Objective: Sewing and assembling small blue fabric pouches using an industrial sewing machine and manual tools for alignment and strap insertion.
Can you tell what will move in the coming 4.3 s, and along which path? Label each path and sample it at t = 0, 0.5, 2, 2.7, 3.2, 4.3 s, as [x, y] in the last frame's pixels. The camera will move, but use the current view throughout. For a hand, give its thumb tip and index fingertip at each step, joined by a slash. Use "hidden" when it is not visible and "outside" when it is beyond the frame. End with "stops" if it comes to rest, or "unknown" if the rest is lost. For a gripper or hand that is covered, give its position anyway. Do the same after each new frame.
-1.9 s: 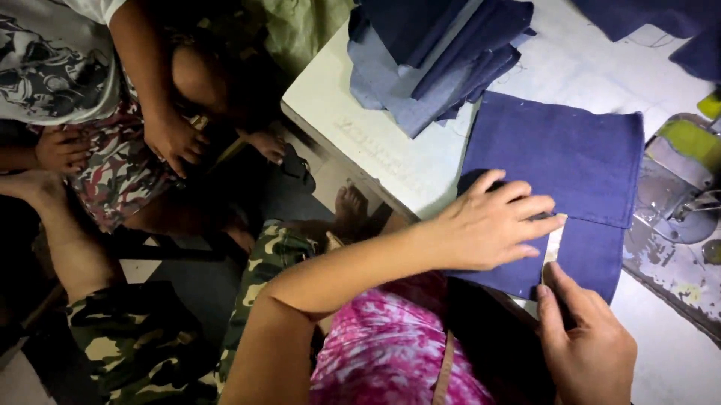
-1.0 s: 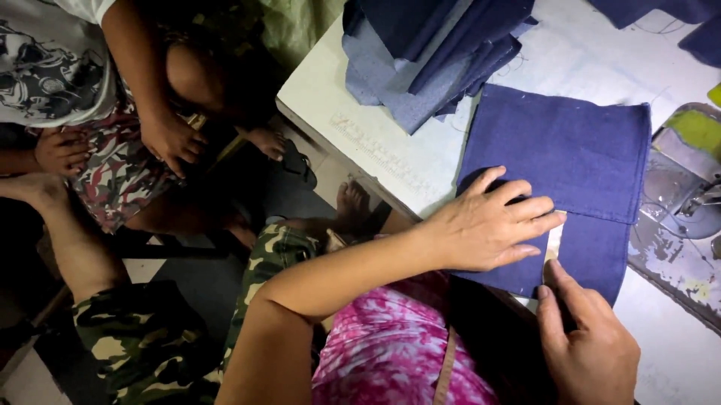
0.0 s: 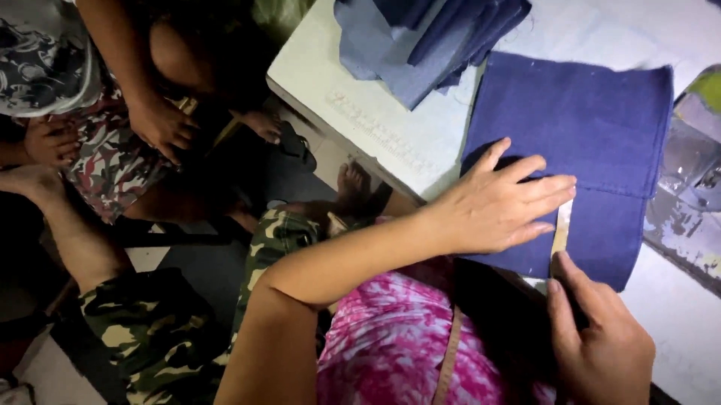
blue fabric pouch panel: [563, 194] [561, 191] [554, 187] [567, 189] [564, 220] [533, 216]
blue fabric flap with black tab: [569, 126] [569, 125] [565, 120] [541, 126] [524, 161] [518, 156]
measuring tape: [561, 234] [552, 268] [687, 289] [700, 292] outside [650, 257]
left hand: [550, 229]/[573, 190] [562, 258]/[564, 191] [530, 173]/[554, 173] [543, 193]/[558, 180] [543, 224]/[556, 204] [604, 151]/[614, 134]
right hand: [556, 289]/[562, 255] [540, 326]/[545, 298] [537, 277]/[536, 260] [656, 275]/[717, 260] outside [625, 321]/[605, 271]

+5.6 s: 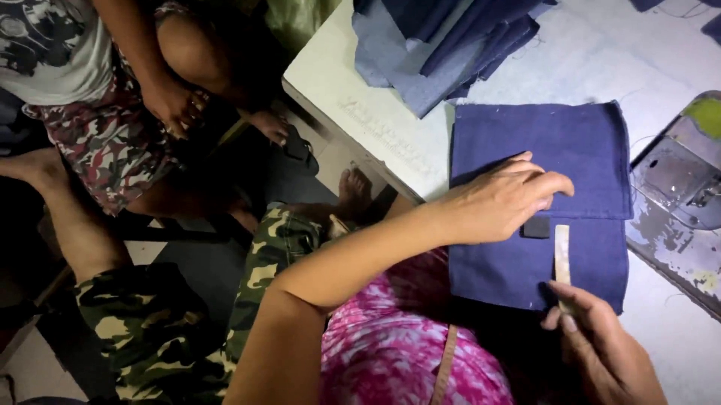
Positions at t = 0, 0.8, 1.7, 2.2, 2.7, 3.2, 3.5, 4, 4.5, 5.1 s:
blue fabric flap with black tab: [541, 161] [544, 160] [545, 156] [547, 159] [554, 169] [563, 167] [561, 167] [564, 167] [564, 165] [558, 168]
measuring tape: [562, 264] [563, 263] [562, 284] [561, 287] hidden hidden hidden hidden hidden hidden
left hand: [542, 202]/[566, 197] [530, 227]/[553, 228] [563, 275]/[556, 230] [558, 273]/[551, 235] [549, 278]/[566, 236] [528, 237]/[542, 227] [450, 146]/[445, 148] [486, 175]/[482, 120] [476, 161]/[472, 111] [477, 172]/[470, 123]
right hand: [568, 323]/[551, 286] [574, 332]/[563, 297] [557, 352]/[542, 331] [555, 349]/[541, 330] [696, 378]/[707, 346] [587, 240]/[577, 222] [590, 240]/[580, 223] [650, 228]/[640, 211] [638, 223]/[636, 207] [635, 229]/[631, 208]

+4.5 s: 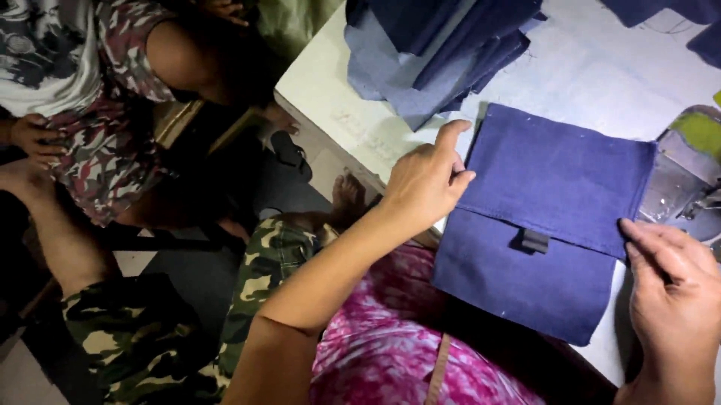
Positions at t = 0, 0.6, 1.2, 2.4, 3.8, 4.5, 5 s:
left hand: [469, 175]/[465, 126] [471, 186]/[464, 138] [462, 174]/[466, 133] [514, 230]/[529, 231] [519, 277]/[524, 232] [519, 279]/[528, 232] [518, 279]/[519, 248]
right hand: [630, 237]/[628, 221] [628, 244]/[623, 223] [628, 247]/[623, 225] [622, 248]/[613, 226] [541, 246]/[544, 224] [550, 222]/[553, 209] unknown

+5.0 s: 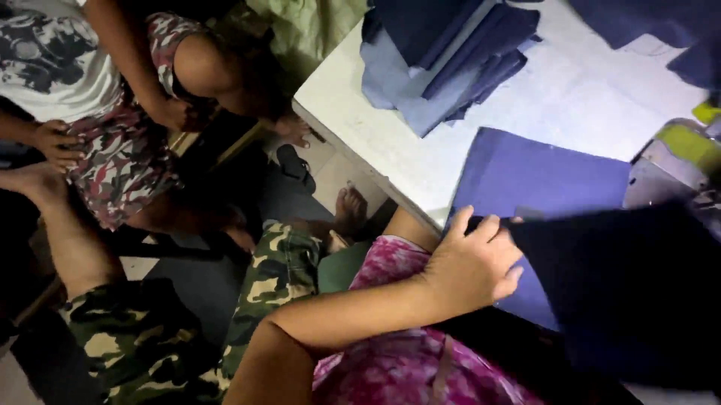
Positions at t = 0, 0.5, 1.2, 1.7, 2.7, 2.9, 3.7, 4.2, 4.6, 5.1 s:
blue fabric pouch panel: [535, 219] [604, 257] [655, 227] [650, 234] [649, 227] [648, 226] [640, 224] [649, 223] [649, 216] [654, 214]
left hand: [516, 269]/[517, 241] [571, 290]/[593, 253] [640, 261]/[662, 218] [632, 270]/[652, 235] [661, 222]/[654, 220] [662, 224]/[660, 219] [657, 220]/[657, 216] [658, 217]/[654, 218] [662, 204]/[659, 209] [666, 197]/[690, 165]

